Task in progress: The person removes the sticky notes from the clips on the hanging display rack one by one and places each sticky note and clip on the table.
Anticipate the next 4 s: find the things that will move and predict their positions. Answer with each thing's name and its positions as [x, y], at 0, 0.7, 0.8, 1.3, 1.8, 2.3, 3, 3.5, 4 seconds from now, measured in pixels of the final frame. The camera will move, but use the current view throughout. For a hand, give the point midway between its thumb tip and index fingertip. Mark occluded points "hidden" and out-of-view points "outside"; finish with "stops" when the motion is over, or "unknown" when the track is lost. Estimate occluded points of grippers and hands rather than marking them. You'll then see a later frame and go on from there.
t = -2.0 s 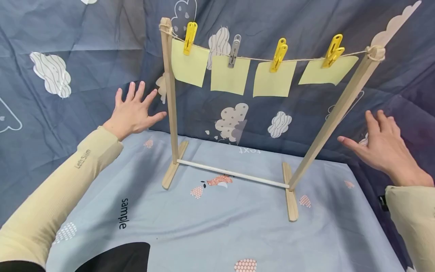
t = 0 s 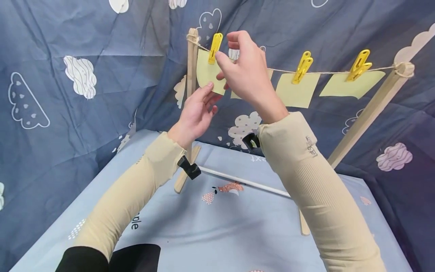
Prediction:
yellow plastic clip: [215, 48] [213, 51] [212, 50] [216, 51] [217, 49] [217, 45] [222, 36] [234, 35] [263, 60]
left hand: [220, 84] [217, 84] [217, 84] [219, 84] [220, 85] [220, 85] [220, 86] [215, 86] [212, 97]
right hand: [228, 44] [218, 38] [218, 38] [222, 38] [224, 36] [226, 31] [232, 22] [246, 21] [276, 51]

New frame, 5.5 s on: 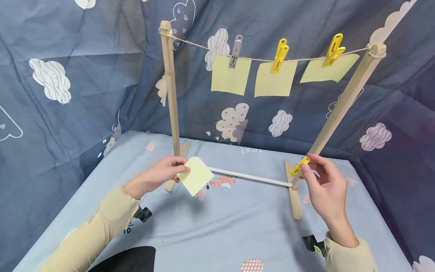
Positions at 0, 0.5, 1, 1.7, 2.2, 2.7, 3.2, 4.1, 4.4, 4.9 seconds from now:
yellow sticky note: [195, 176] [189, 204] [185, 214] [184, 215] stops
yellow plastic clip: [300, 166] [290, 208] [281, 225] [281, 229] [281, 238] stops
left hand: [197, 171] [193, 199] [191, 207] [192, 206] [194, 203] [208, 143] [217, 94] [233, 78] [233, 80] [232, 82]
right hand: [312, 162] [292, 204] [282, 225] [279, 229] [282, 210] [284, 154] [267, 85] [241, 42] stops

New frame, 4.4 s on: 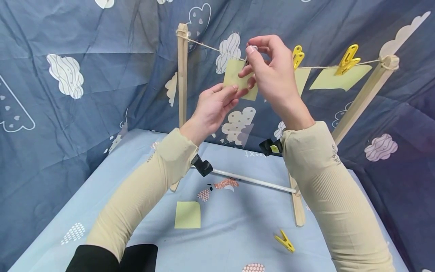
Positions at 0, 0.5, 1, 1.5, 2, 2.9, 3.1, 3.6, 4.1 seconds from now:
yellow sticky note: [240, 80] [240, 83] [238, 83] [240, 83] [241, 85] [241, 87] [241, 87] [241, 90] [237, 94]
gray plastic clip: [249, 57] [249, 61] [249, 63] [249, 62] [251, 59] [259, 49] [260, 48] [262, 49] [267, 55]
left hand: [244, 84] [244, 86] [242, 88] [243, 88] [243, 90] [241, 94] [240, 94] [242, 96] [238, 101]
right hand: [255, 47] [257, 47] [257, 51] [257, 50] [260, 46] [270, 38] [271, 37] [274, 38] [281, 45]

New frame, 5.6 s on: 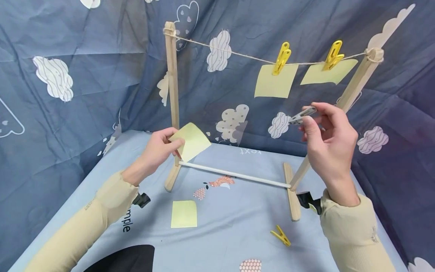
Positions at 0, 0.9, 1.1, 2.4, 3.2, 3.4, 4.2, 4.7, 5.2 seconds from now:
yellow sticky note: [191, 141] [171, 183] [169, 192] [159, 212] stops
gray plastic clip: [302, 116] [317, 173] [317, 187] [300, 235] [301, 239] stops
left hand: [190, 142] [176, 180] [174, 187] [163, 204] [165, 201] [166, 200] [180, 166] [201, 132] [240, 113]
right hand: [314, 112] [325, 171] [323, 185] [301, 232] [300, 232] [303, 229] [325, 177] [328, 127] [314, 76]

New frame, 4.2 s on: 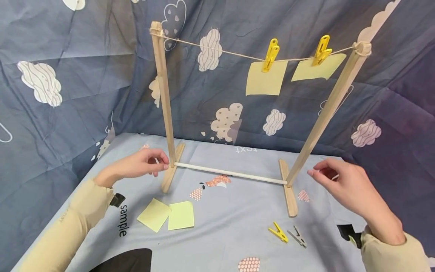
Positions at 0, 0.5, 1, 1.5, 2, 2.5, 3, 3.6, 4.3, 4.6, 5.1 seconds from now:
yellow sticky note: [266, 79] [266, 79] [266, 79] [266, 79] [265, 80] [263, 83] [263, 84] [262, 86] [258, 88] [254, 88] [244, 89]
yellow plastic clip: [271, 55] [271, 55] [271, 55] [271, 55] [271, 54] [271, 60] [271, 60] [271, 57] [281, 42] [283, 42] [294, 51]
left hand: [174, 168] [193, 133] [231, 111] [249, 89] [264, 88] [263, 88] [261, 88] [260, 89] [256, 92] [252, 92] [242, 95]
right hand: [318, 172] [319, 123] [303, 72] [284, 48] [277, 43] [275, 51] [275, 53] [278, 47] [290, 31] [293, 30] [307, 38]

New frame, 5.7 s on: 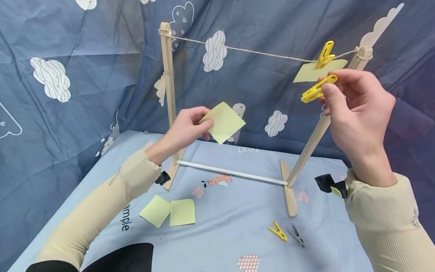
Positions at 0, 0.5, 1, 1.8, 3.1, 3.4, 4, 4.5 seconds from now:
yellow sticky note: [223, 122] [208, 147] [195, 172] [177, 215] [171, 237] [173, 238] stops
yellow plastic clip: [319, 88] [329, 114] [335, 133] [309, 182] [274, 242] [274, 245] [273, 245] [280, 253]
left hand: [222, 122] [208, 143] [199, 164] [186, 206] [183, 227] [186, 228] [189, 228] [199, 220]
right hand: [335, 79] [342, 107] [347, 128] [316, 179] [275, 251] [276, 253] [275, 247] [285, 221]

